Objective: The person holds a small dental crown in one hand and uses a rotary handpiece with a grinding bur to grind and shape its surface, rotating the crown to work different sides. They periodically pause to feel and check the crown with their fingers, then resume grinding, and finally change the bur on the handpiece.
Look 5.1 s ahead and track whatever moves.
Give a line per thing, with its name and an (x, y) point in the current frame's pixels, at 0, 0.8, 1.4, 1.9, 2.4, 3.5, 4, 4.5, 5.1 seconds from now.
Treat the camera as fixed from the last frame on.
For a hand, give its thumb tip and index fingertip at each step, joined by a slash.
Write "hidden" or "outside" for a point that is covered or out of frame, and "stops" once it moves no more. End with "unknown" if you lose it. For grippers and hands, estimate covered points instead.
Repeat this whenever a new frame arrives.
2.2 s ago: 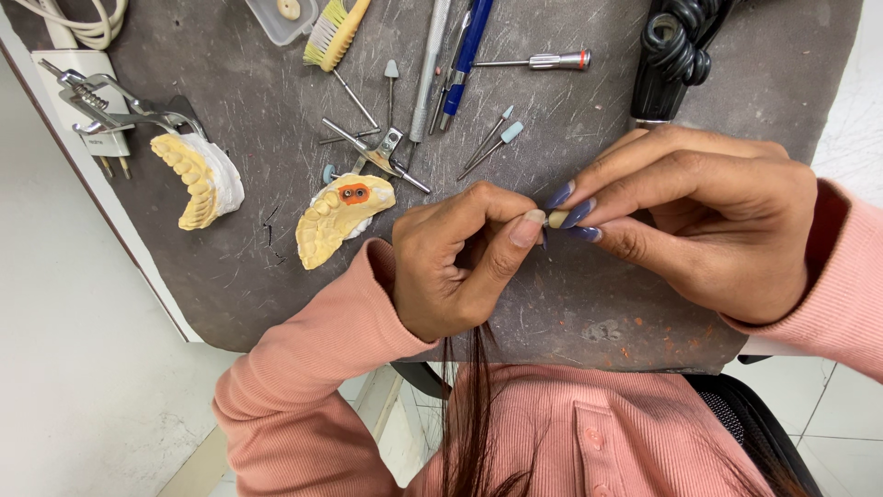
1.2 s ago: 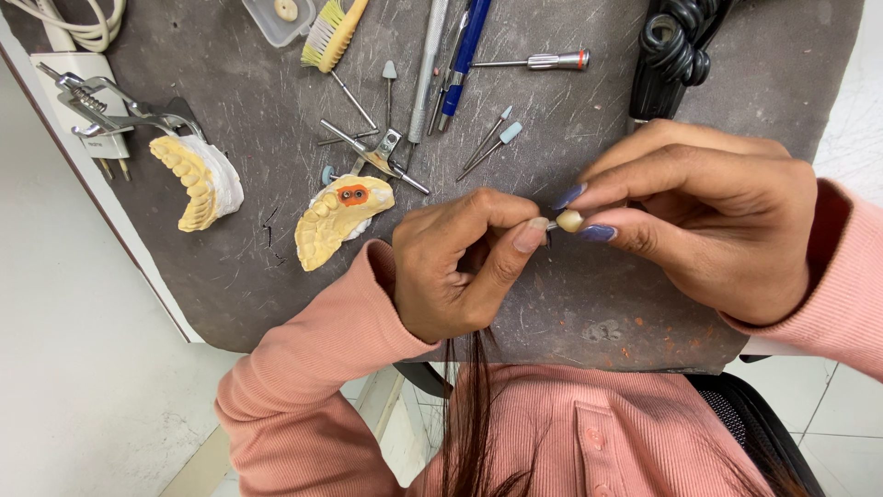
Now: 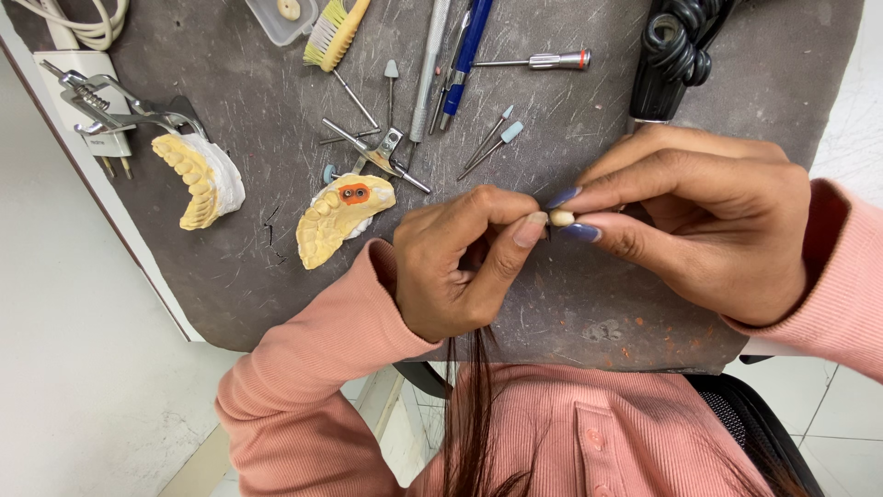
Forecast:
left hand: (535, 222)/(532, 220) (532, 221)/(529, 222) (538, 229)/(533, 227) (535, 232)/(532, 230) (529, 231)/(527, 229) (536, 232)/(530, 232) (532, 230)/(525, 230) (533, 230)/(528, 230) (547, 242)/(539, 239)
right hand: (592, 229)/(580, 198) (592, 225)/(583, 196) (591, 229)/(583, 198) (589, 252)/(592, 216) (585, 238)/(580, 202) (593, 241)/(595, 199) (594, 233)/(578, 204) (593, 245)/(579, 211) (586, 239)/(589, 216)

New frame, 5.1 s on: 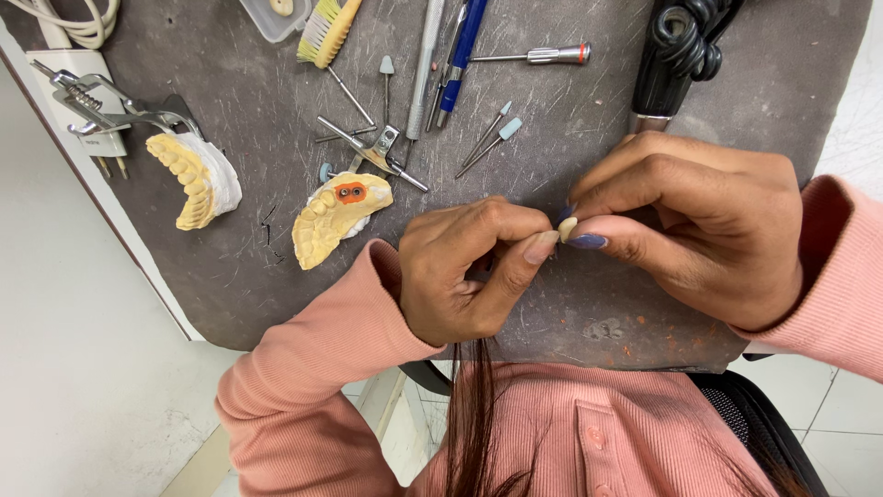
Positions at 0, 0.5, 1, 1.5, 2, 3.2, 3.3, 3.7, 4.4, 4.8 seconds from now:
small ivory dental crown: (567, 228) (562, 229) (555, 219) (556, 224) (558, 230) (555, 276) (556, 275) (571, 270) (571, 293) (562, 292)
small metal implant abutment: hidden (547, 229) hidden hidden hidden (560, 293) (559, 291) hidden hidden hidden
left hand: (549, 240)/(540, 237) (532, 232)/(529, 229) (533, 229)/(528, 227) (536, 227)/(535, 224) (534, 233)/(534, 227) (561, 315)/(512, 268) (561, 313)/(509, 270) (555, 283)/(515, 261) (526, 295)/(551, 282) (543, 296)/(566, 267)
right hand: (588, 237)/(592, 213) (581, 244)/(576, 204) (591, 246)/(587, 212) (588, 239)/(589, 211) (594, 240)/(582, 210) (608, 266)/(587, 239) (608, 266)/(587, 240) (610, 271)/(599, 244) (618, 275)/(604, 219) (615, 278)/(602, 229)

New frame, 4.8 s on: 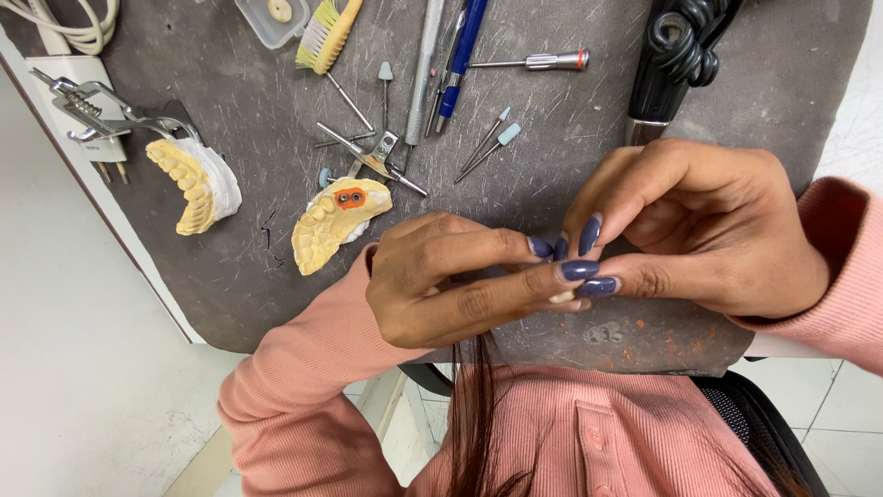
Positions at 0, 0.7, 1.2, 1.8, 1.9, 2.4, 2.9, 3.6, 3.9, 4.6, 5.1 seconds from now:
small ivory dental crown: (561, 295) (559, 292) (566, 282) hidden hidden hidden (564, 255) stops
left hand: (543, 300)/(565, 271) (573, 317)/(558, 266) (559, 303)/(565, 258) (535, 288)/(544, 276) (543, 286)/(545, 273) (552, 286)/(538, 263) (540, 280)/(533, 262) (549, 286)/(543, 259) (554, 284)/(537, 257) (556, 282)/(539, 255) (542, 285)/(539, 255)
right hand: (614, 282)/(601, 233) (618, 285)/(601, 233) (605, 278)/(587, 222) (606, 275)/(587, 216) (607, 276)/(589, 217) (604, 263)/(584, 211) (608, 260)/(585, 206) (611, 263)/(583, 203) (608, 259)/(581, 202) (606, 245)/(575, 194) (609, 246)/(575, 191)

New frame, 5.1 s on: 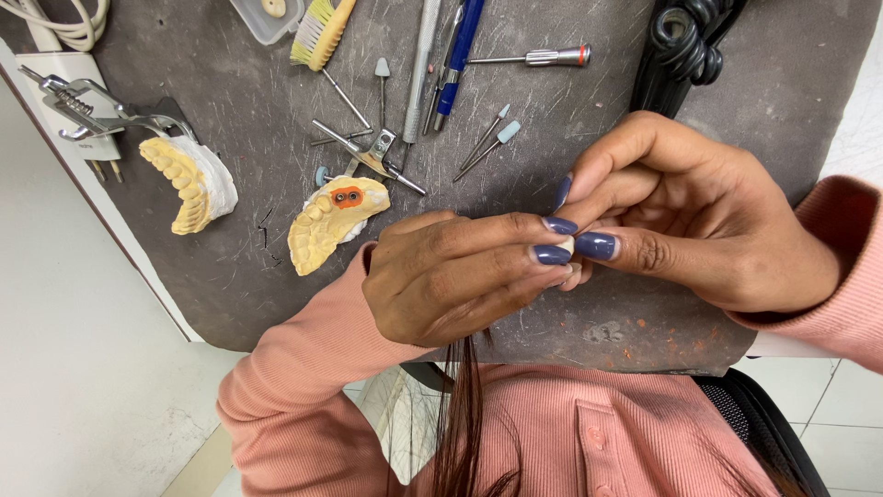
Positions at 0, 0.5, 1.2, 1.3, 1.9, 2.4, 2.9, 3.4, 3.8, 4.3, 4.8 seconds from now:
small ivory dental crown: (567, 247) (567, 250) (571, 266) (573, 272) (568, 273) (561, 263) (565, 263) (566, 265) (578, 247) (591, 282) (583, 278)
left hand: (543, 283)/(540, 254) (544, 279)/(538, 260) (516, 289)/(541, 282) (521, 292)/(541, 285) (519, 297)/(541, 288) (546, 281)/(525, 269) (545, 289)/(540, 273) (551, 289)/(545, 274) (518, 276)/(536, 262) (560, 345)/(579, 402) (544, 342)/(565, 373)
right hand: (611, 244)/(577, 189) (605, 247)/(576, 198) (612, 263)/(571, 209) (618, 265)/(570, 210) (606, 272)/(567, 200) (602, 251)/(575, 188) (603, 263)/(574, 198) (603, 272)/(574, 200) (603, 258)/(581, 181) (625, 273)/(592, 226) (608, 268)/(588, 227)

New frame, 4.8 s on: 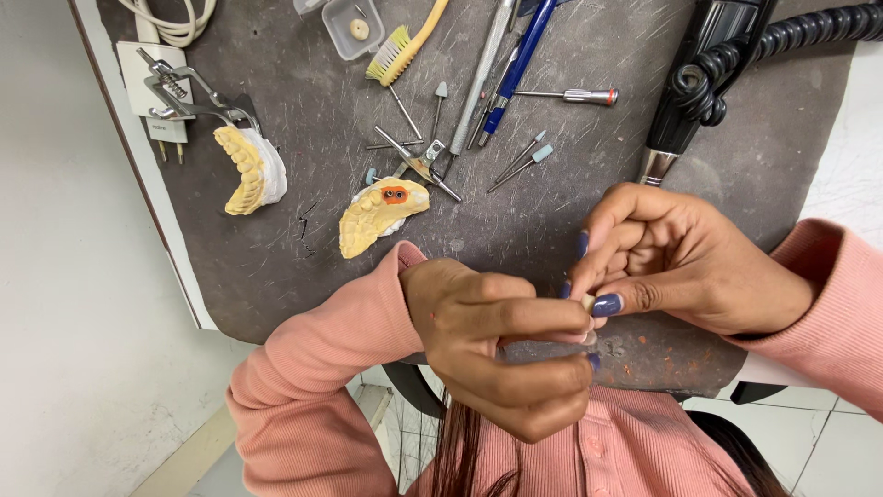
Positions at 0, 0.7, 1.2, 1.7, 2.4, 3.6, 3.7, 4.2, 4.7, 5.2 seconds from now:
small ivory dental crown: (588, 301) (598, 233) (569, 229) (537, 223) (553, 227) (573, 270) (576, 276) (570, 270) (558, 270) (567, 260)
black and silver rotary handpiece: (694, 87) (694, 87) (694, 87) (675, 100) (858, 195) (805, 334) (800, 339) (789, 345) (766, 320) (750, 312)
left hand: (551, 352)/(570, 382) (314, 20)/(299, 2) (563, 306)/(589, 278) (511, 234)/(524, 209) (524, 227)/(546, 217) (548, 276)/(543, 210) (553, 279)/(539, 208) (554, 271)/(533, 220) (534, 260)/(525, 226) (548, 248)/(538, 190)
right hand: (611, 294)/(595, 254) (629, 254)/(637, 241) (611, 286)/(609, 226) (637, 139)/(741, 139) (862, 241)/(820, 159) (697, 326)/(736, 296) (690, 339)/(719, 299) (695, 326)/(693, 306) (679, 328)/(667, 298) (657, 311)/(649, 288)

